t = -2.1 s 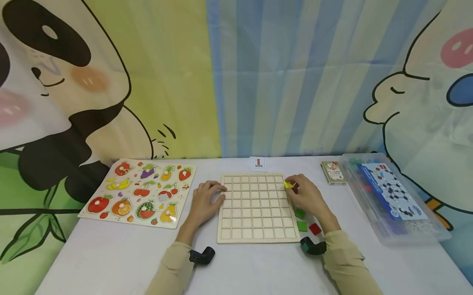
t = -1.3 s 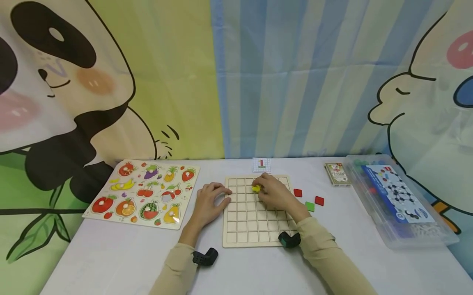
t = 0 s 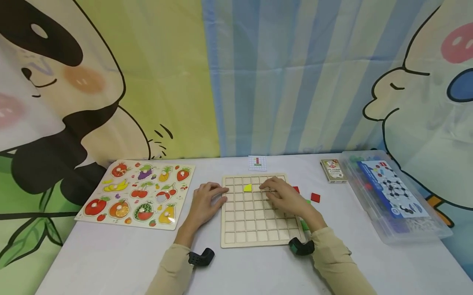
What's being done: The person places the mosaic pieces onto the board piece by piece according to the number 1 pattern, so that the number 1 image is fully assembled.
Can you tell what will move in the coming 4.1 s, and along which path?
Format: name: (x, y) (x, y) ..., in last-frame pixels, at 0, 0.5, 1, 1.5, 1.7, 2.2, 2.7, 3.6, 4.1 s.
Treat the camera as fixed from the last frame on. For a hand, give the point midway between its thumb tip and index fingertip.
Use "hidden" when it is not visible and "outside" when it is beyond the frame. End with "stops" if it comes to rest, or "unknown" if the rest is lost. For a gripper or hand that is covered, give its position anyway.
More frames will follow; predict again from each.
red square mosaic piece: (316, 197) (316, 197) (316, 197) (316, 197) (316, 194) (307, 191) (284, 192) (263, 188) (263, 189)
left hand: (225, 195) (226, 195) (227, 196) (227, 196) (226, 197) (226, 197) (226, 200) (230, 201) (233, 201)
right hand: (262, 192) (304, 190) (313, 196) (313, 198) (312, 196) (303, 192) (280, 194) (258, 190) (259, 190)

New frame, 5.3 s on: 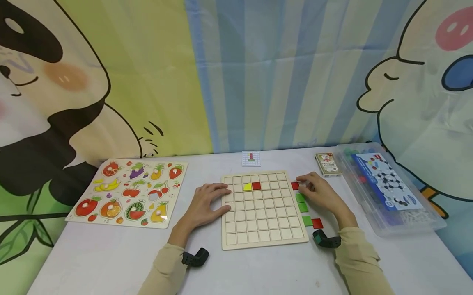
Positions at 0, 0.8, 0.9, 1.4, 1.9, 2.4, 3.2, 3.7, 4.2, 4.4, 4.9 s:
red square mosaic piece: (296, 186) (296, 184) (296, 183) (289, 182) (268, 189) (259, 192) stops
right hand: (297, 185) (297, 186) (297, 185) (290, 184) (269, 190) (259, 194) (258, 196) (282, 197) (301, 204) (306, 210) (315, 220)

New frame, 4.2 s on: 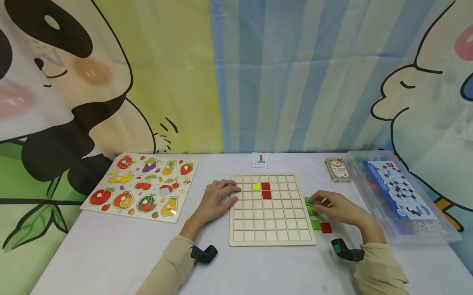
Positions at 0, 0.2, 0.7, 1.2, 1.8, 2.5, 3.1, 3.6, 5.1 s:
red square mosaic piece: (326, 228) (326, 228) (326, 228) (321, 212) (322, 204) (300, 200) (284, 197) (271, 201) (267, 203)
right hand: (310, 207) (315, 213) (324, 224) (321, 214) (323, 209) (302, 203) (283, 201) (270, 204) (282, 197)

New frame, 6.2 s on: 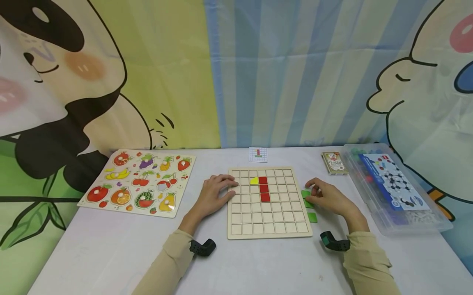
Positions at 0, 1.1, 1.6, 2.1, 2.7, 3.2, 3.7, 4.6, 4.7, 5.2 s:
green square mosaic piece: (306, 193) (304, 192) (292, 193) (280, 194) (261, 199) (256, 207) stops
right hand: (305, 195) (302, 189) (289, 190) (278, 192) (261, 198) (256, 205) (256, 205) (282, 195) (288, 194) (308, 197)

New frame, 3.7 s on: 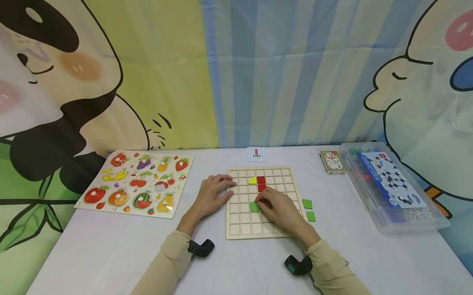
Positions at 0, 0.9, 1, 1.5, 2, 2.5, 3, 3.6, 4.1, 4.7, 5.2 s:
green square mosaic piece: (307, 204) (308, 204) (308, 204) (308, 204) (306, 201) (305, 194) (293, 188) (275, 198) (266, 205) stops
right hand: (254, 205) (280, 194) (286, 194) (306, 196) (307, 202) (306, 193) (293, 188) (274, 196) (265, 202) (264, 206) (267, 206)

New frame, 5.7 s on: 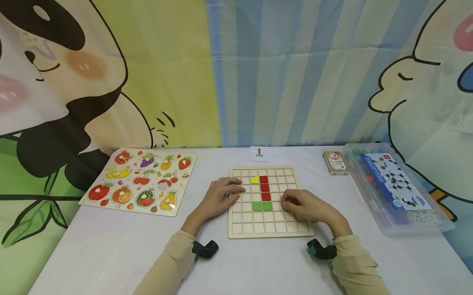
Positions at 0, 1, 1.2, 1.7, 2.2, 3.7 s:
green square mosaic piece: (314, 218) (314, 218) (314, 217) (313, 215) (314, 212) (277, 204)
right hand: (281, 206) (307, 207) (309, 210) (309, 218) (312, 215) (279, 204)

